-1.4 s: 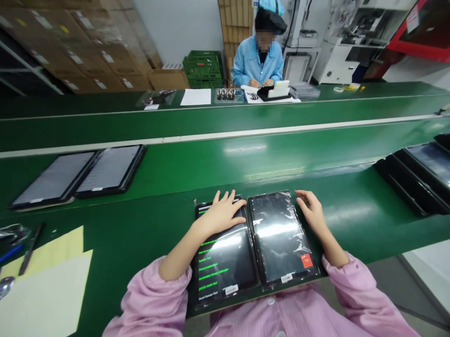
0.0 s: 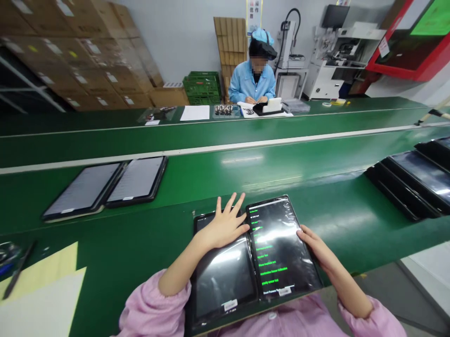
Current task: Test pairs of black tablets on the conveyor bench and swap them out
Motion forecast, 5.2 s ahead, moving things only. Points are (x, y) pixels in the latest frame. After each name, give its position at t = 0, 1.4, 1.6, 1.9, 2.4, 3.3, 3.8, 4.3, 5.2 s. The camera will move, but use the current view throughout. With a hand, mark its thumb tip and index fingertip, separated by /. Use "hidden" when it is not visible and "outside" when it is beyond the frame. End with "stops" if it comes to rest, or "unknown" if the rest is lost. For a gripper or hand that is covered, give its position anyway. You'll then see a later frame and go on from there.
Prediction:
black tablet in plastic film: (224, 267) (302, 230) (327, 225) (332, 227) (352, 249) outside outside (444, 158) hidden
black tablet in plastic film: (281, 247) hidden (313, 240) (317, 243) (333, 267) outside (447, 179) (432, 170) hidden
black tablet with white label: (84, 189) (84, 189) (84, 189) (84, 189) (84, 189) (84, 189) (84, 189) (84, 189) (184, 166)
black tablet with white label: (138, 180) (138, 180) (138, 180) (138, 180) (138, 180) (138, 180) (138, 180) (138, 180) (223, 161)
right hand: (296, 229)/(289, 231) (327, 222)/(306, 224) (360, 216)/(355, 212) (377, 250)/(366, 261) (397, 283)/(374, 272) outside unknown

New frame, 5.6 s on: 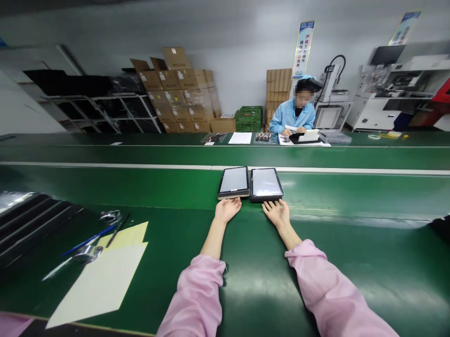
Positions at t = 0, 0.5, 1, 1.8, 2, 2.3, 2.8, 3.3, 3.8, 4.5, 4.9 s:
black tablet with white label: (234, 181) (241, 218) (239, 260) (240, 259) (240, 260) (241, 259) (241, 260) (240, 260) (241, 262) stops
black tablet with white label: (266, 183) (290, 226) (298, 255) (295, 254) (295, 255) (295, 254) (295, 255) (295, 254) (296, 261) stops
left hand: (230, 201)/(231, 198) (237, 263)/(237, 259) (214, 313)/(225, 320) (210, 284)/(211, 261) (212, 287)/(211, 262) (213, 289)/(209, 260) (219, 281)/(220, 256) (222, 274)/(222, 254) (260, 233)/(261, 218) (259, 252)/(264, 236) (253, 225)/(253, 227)
right hand: (277, 198)/(277, 200) (309, 264)/(301, 257) (323, 308)/(317, 316) (302, 283)/(296, 268) (295, 285)/(291, 262) (304, 281)/(304, 263) (291, 268)/(292, 254) (305, 264)/(310, 248) (305, 215)/(298, 212) (308, 221)/(299, 226) (309, 220)/(298, 224)

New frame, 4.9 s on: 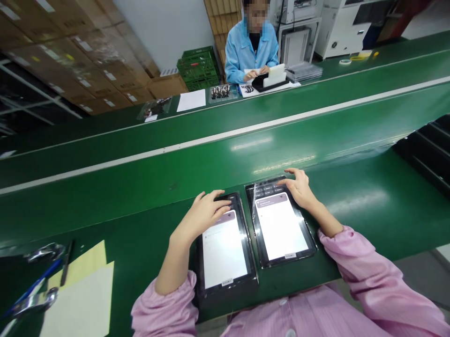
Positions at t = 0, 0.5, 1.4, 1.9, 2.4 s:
left hand: (227, 204)/(230, 204) (240, 186)/(242, 194) (243, 198)/(247, 189) (233, 198)/(232, 194) (229, 212)/(233, 190)
right hand: (285, 180)/(276, 185) (291, 176)/(280, 177) (297, 166)/(282, 176) (295, 171)/(280, 176) (282, 189)/(275, 181)

